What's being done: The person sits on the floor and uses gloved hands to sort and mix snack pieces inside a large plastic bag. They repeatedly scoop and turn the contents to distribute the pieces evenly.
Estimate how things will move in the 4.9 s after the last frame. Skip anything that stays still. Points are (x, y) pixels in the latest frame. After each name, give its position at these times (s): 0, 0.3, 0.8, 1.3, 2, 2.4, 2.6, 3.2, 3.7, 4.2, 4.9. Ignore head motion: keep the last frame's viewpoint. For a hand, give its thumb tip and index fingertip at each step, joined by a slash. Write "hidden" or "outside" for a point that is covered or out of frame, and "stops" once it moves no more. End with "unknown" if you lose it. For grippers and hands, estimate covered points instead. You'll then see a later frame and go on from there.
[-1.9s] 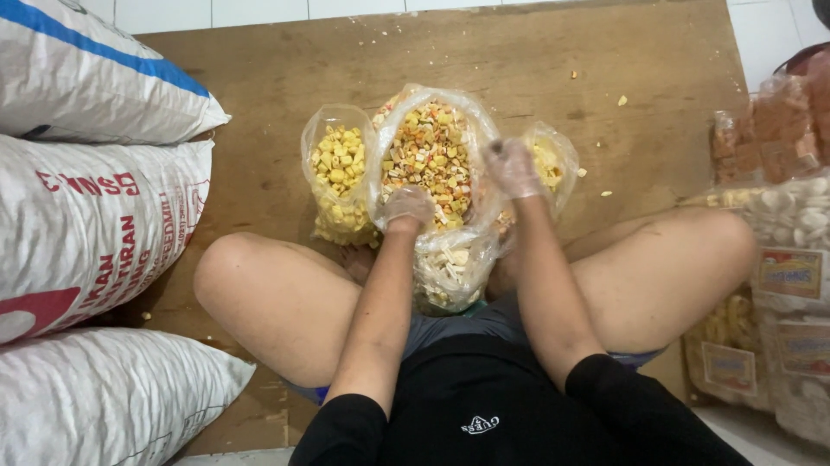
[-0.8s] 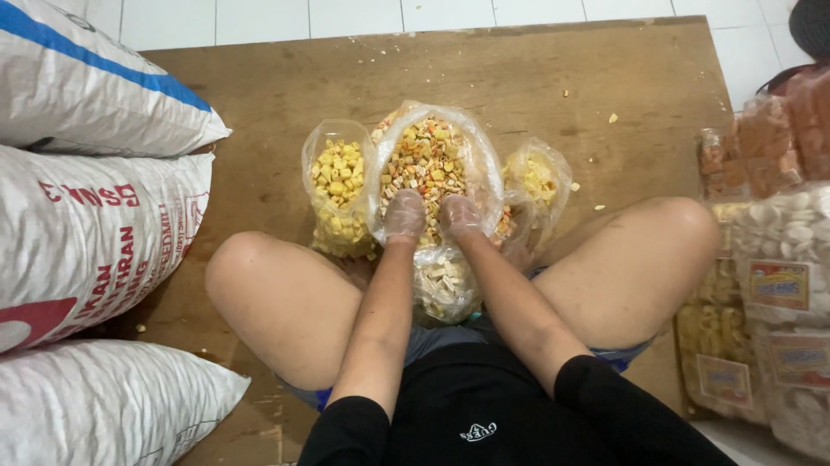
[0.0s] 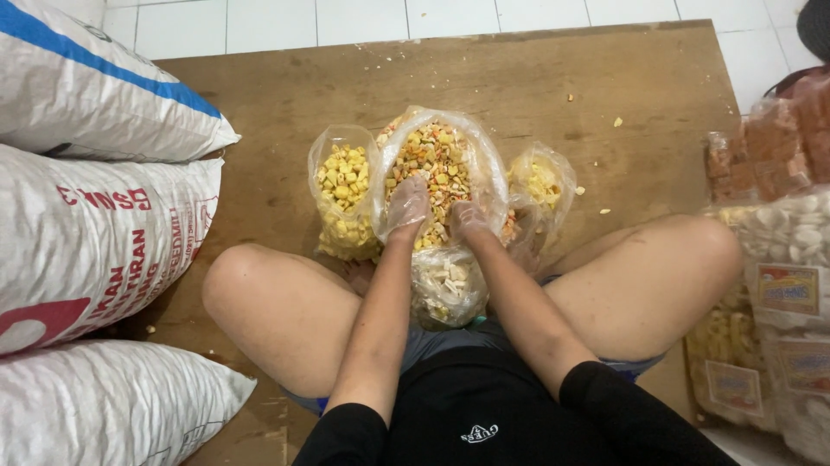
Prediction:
mixed snack pieces in large plastic bag: (433, 175) (434, 177) (440, 187) (439, 192) (436, 190) (434, 180) (432, 182) (435, 177) (436, 179) stops
left hand: (427, 188)/(422, 199) (428, 180)/(425, 180) (427, 153)/(431, 150) (426, 143)/(420, 132) (422, 141)/(422, 131) (444, 182)/(443, 174) (426, 203)/(428, 202) (428, 211)/(432, 211) (431, 209)/(431, 213) (431, 208)/(431, 211) (454, 161)/(458, 173)
right hand: (456, 219)/(453, 218) (448, 210)/(443, 201) (459, 159)/(467, 148) (452, 146)/(461, 134) (447, 143)/(458, 128) (435, 149)/(441, 136) (420, 158)/(420, 146) (501, 128)/(479, 144) (604, 146)/(573, 153) (565, 162)/(562, 170) (438, 175)/(443, 160)

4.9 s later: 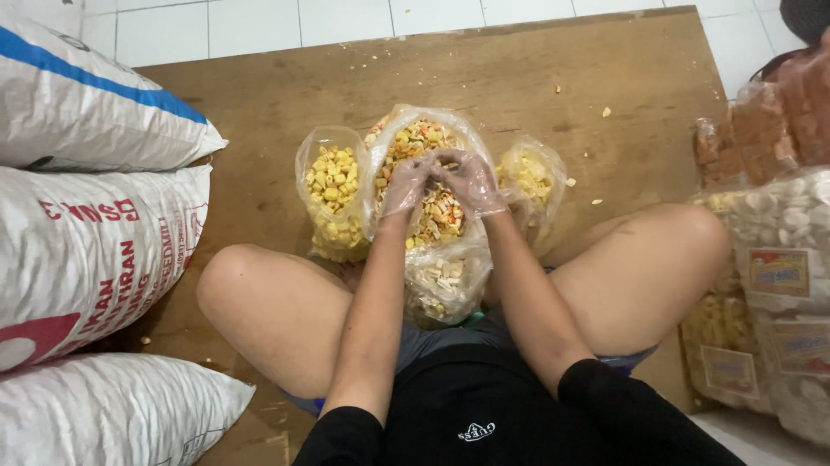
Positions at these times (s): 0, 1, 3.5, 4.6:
left hand: (438, 156)/(443, 168) (412, 211)/(406, 212) (417, 230)/(413, 230) (430, 219)/(416, 217)
right hand: (422, 171)/(427, 155) (427, 144)/(432, 136) (436, 202)/(442, 211) (431, 214)/(437, 215)

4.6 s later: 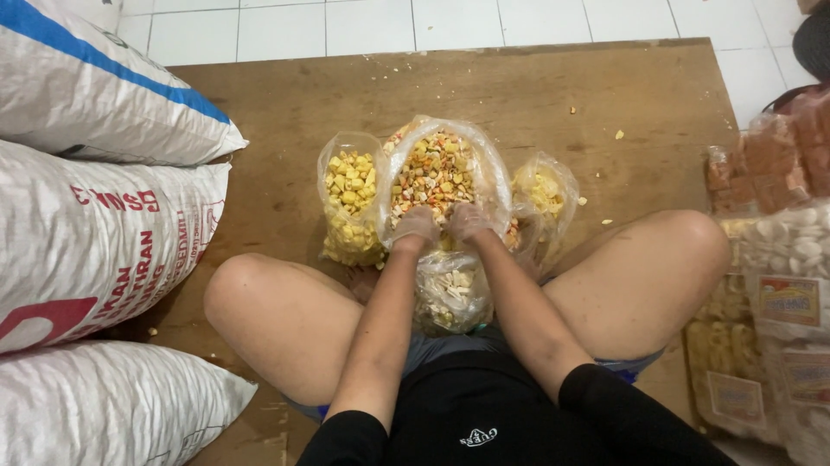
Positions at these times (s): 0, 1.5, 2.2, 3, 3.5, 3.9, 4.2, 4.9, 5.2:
handful of yellow snack pieces: hidden (427, 191) (430, 199) (433, 208) (425, 208) (422, 205) (429, 188) (419, 177) hidden
left hand: (443, 232)/(429, 229) (420, 183)/(421, 173) (427, 202)/(423, 205) (428, 196)/(425, 201) (422, 195)/(417, 199) (414, 196)/(415, 201) (425, 171)/(428, 173) (407, 149)/(414, 146) (364, 145)/(361, 141)
right hand: (444, 227)/(450, 228) (454, 182)/(458, 167) (409, 195)/(404, 192) (570, 166)/(563, 164) (494, 164)/(491, 138) (436, 240)/(429, 236) (456, 198)/(461, 194) (448, 165)/(454, 158) (423, 175)/(430, 168)

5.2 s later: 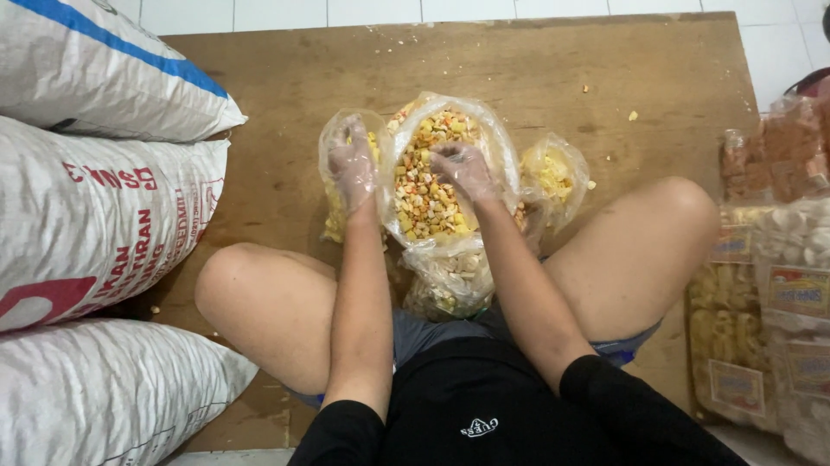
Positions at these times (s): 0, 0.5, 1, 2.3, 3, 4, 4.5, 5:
mixed snack pieces in large plastic bag: (438, 172) (440, 162) (437, 161) (438, 156) (436, 154) (437, 151) (450, 177) (442, 178)
left hand: (368, 124)/(365, 119) (441, 184)/(443, 180) (429, 202)/(427, 206) (436, 214)/(431, 215) (436, 211)/(434, 218) (445, 203)/(436, 206) (432, 147)/(443, 134) (413, 143)/(425, 139)
right hand: (429, 156)/(436, 149) (427, 143)/(434, 136) (425, 165)/(426, 150) (446, 209)/(447, 200) (449, 202)/(445, 197) (449, 198)/(450, 193) (465, 130)/(469, 127) (454, 122)/(445, 120)

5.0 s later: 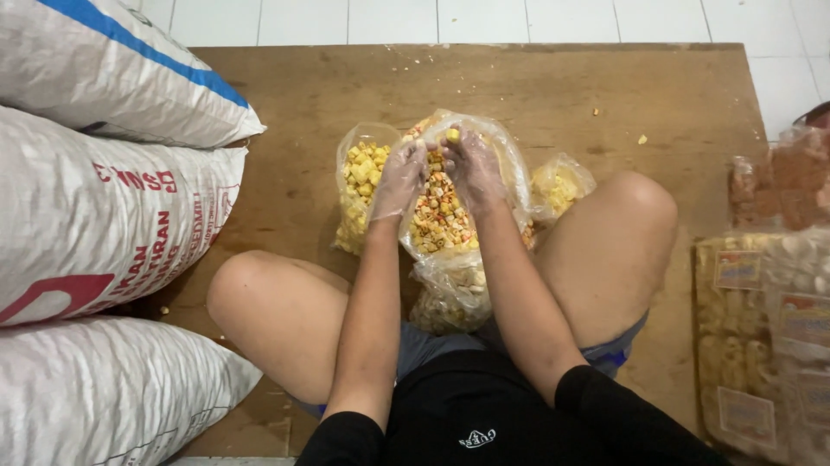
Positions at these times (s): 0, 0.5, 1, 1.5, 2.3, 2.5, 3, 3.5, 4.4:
mixed snack pieces in large plastic bag: (445, 192) (445, 192) (445, 192) (445, 192) (451, 176) stops
yellow snack piece: (453, 133) (501, 134) (513, 143) (475, 145) hidden hidden hidden hidden hidden
left hand: (424, 149)/(436, 145) (490, 270)/(480, 265) (473, 219)/(465, 225) (410, 163)/(403, 167) (446, 221)/(443, 229) (446, 222)/(444, 231) (450, 227)/(448, 234) (454, 223)/(449, 232) (447, 221)/(444, 222)
right hand: (464, 131)/(456, 129) (514, 133)/(505, 130) (528, 142)/(516, 141) (483, 140)/(477, 143) (407, 166)/(409, 137) (432, 185)/(438, 165) (472, 211)/(470, 205) (461, 217)/(461, 210) (444, 214)/(446, 220)

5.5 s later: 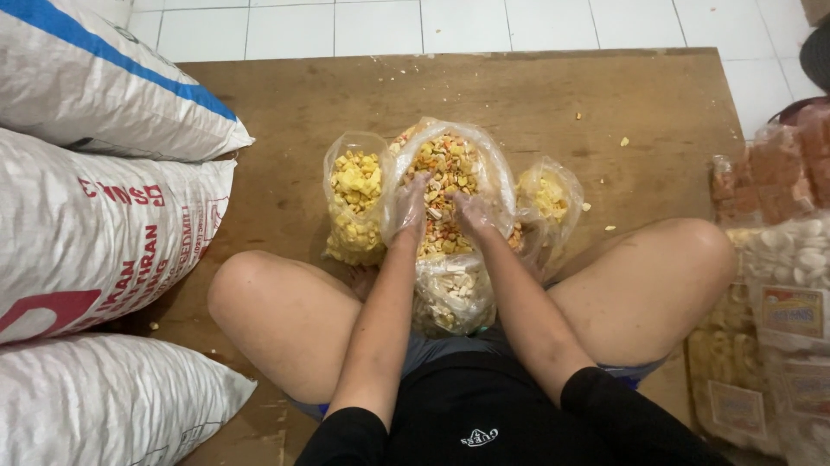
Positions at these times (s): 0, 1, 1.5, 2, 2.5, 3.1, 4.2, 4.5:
yellow ring snack pieces: hidden (451, 164) (449, 162) (400, 168) hidden hidden hidden hidden
left hand: (423, 176)/(432, 176) (431, 234)/(429, 233) (432, 235)/(430, 232) (429, 230)/(427, 230) (430, 233)/(427, 234) (432, 186)/(431, 193) (426, 167)/(432, 172) (431, 179)/(439, 194)
right hand: (450, 208)/(443, 201) (456, 164)/(458, 147) (457, 163)/(460, 145) (409, 175)/(410, 155) (444, 195)/(466, 208) (446, 234)/(448, 237) (469, 162)/(466, 163) (466, 164)/(465, 166)

